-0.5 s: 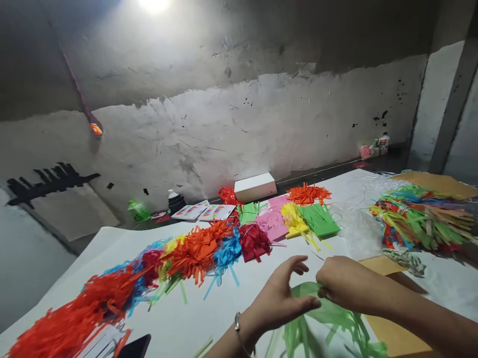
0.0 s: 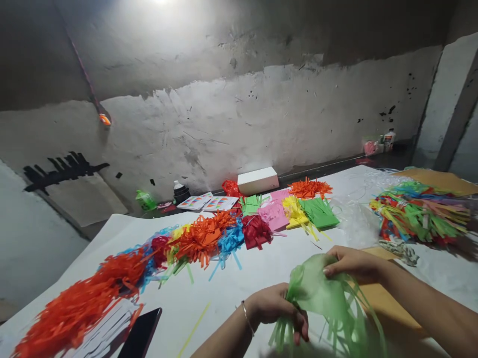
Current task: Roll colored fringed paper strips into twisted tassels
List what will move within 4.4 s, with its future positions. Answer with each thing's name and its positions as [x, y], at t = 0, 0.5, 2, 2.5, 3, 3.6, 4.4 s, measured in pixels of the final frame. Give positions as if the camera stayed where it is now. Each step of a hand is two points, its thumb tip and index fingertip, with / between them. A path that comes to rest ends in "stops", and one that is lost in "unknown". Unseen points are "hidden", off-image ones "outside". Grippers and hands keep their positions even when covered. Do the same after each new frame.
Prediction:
green fringed paper sheet (tassel): [317, 288] [298, 333] [308, 351] [306, 348] [306, 343] outside [300, 355]
left hand: [303, 317]/[301, 324] [240, 334]/[254, 310] outside [284, 352]/outside outside outside [287, 352]/outside
right hand: [322, 274]/[323, 281] [336, 347]/[314, 340] [324, 337]/[321, 344] [317, 322]/[309, 316] outside outside [315, 353]/outside

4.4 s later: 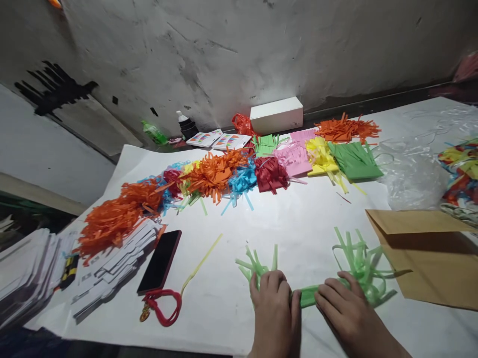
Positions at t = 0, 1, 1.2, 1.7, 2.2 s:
green fringed paper sheet (tassel): [308, 296] [317, 302] [310, 302] [315, 308] [323, 309]
left hand: [294, 289]/[295, 294] [295, 297]/[299, 304] [296, 298]/[300, 302] [305, 302]/[306, 313] [303, 302]/[308, 306]
right hand: [328, 301]/[315, 301] [337, 294]/[332, 295] [328, 304]/[316, 307] [337, 309]/[323, 313] [345, 304]/[349, 312]

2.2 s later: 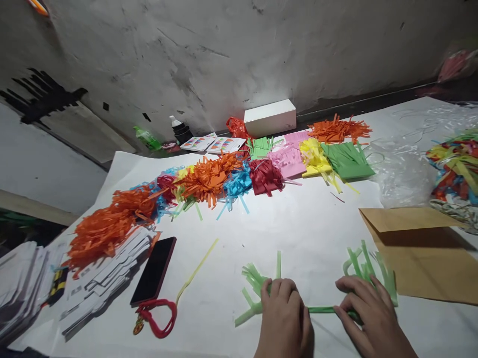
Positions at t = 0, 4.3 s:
green fringed paper sheet (tassel): [320, 310] [341, 288]
left hand: [300, 304]/[305, 308] [331, 306]/[332, 306]

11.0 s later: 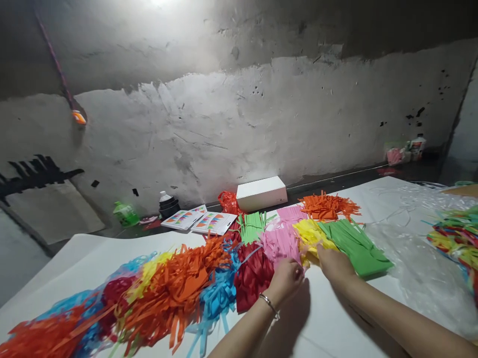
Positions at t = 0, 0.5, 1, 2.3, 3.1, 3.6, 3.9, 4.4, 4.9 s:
yellow fringed paper sheet: hidden hidden hidden hidden hidden hidden [336, 246] [361, 253] [372, 304]
stack of yellow fringed paper: [314, 239] [315, 244] [314, 241] [316, 244] [316, 241] [319, 241] [314, 234] [290, 192] [319, 235]
left hand: [306, 275]/[304, 276] [324, 260]/[328, 265] [322, 259]/[324, 261] [322, 258]/[325, 263] [333, 280]/[337, 276] [325, 242]/[322, 244] [306, 214]/[305, 218] [274, 175]/[274, 175] [374, 305]/[353, 252]
right hand: [312, 258]/[316, 253] [321, 254]/[323, 254] [315, 262]/[319, 261] [326, 260]/[325, 255] [332, 274]/[329, 271] [332, 269]/[338, 270] [338, 247]/[344, 247] [404, 260]/[394, 266] [397, 300]/[397, 318]

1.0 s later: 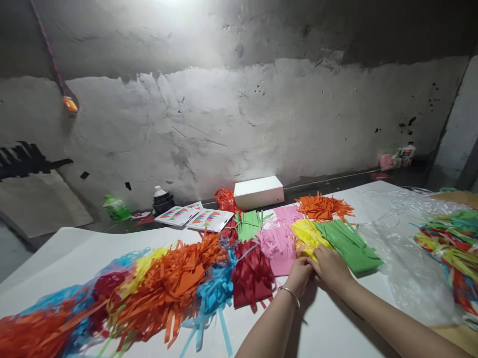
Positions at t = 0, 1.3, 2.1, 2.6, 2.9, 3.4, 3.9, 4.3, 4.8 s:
yellow fringed paper sheet: hidden hidden hidden hidden [331, 245] [354, 252] [364, 298] outside outside
stack of yellow fringed paper: [310, 240] [311, 243] [311, 240] [314, 240] [310, 233] [289, 191] [315, 234] stops
left hand: [317, 257]/[319, 259] [317, 257]/[320, 261] [328, 277]/[332, 273] [321, 241]/[318, 243] [304, 213]/[303, 217] [275, 174]/[275, 174] [366, 298]/[348, 249] [309, 327]/[335, 327] outside
right hand: [311, 259]/[314, 259] [321, 258]/[320, 254] [327, 271]/[324, 268] [327, 266]/[332, 267] [333, 246]/[339, 246] [393, 259]/[384, 264] [387, 294]/[386, 311] outside outside

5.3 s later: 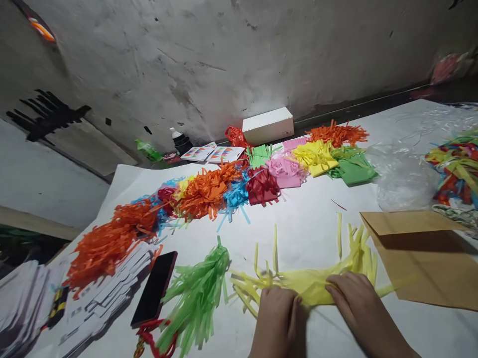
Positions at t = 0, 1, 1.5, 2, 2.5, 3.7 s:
yellow fringed paper sheet: [310, 286] [305, 297] [314, 296] [310, 299] [313, 301] [317, 303]
left hand: [292, 297]/[297, 307] [306, 305]/[308, 313] [290, 287]/[295, 299] [303, 296]/[304, 300] [290, 301]/[298, 313] [295, 301]/[301, 309]
right hand: [331, 287]/[328, 287] [327, 310]/[310, 305] [336, 289]/[339, 293] [320, 300]/[311, 303] [343, 299]/[337, 306] [339, 296]/[333, 303]

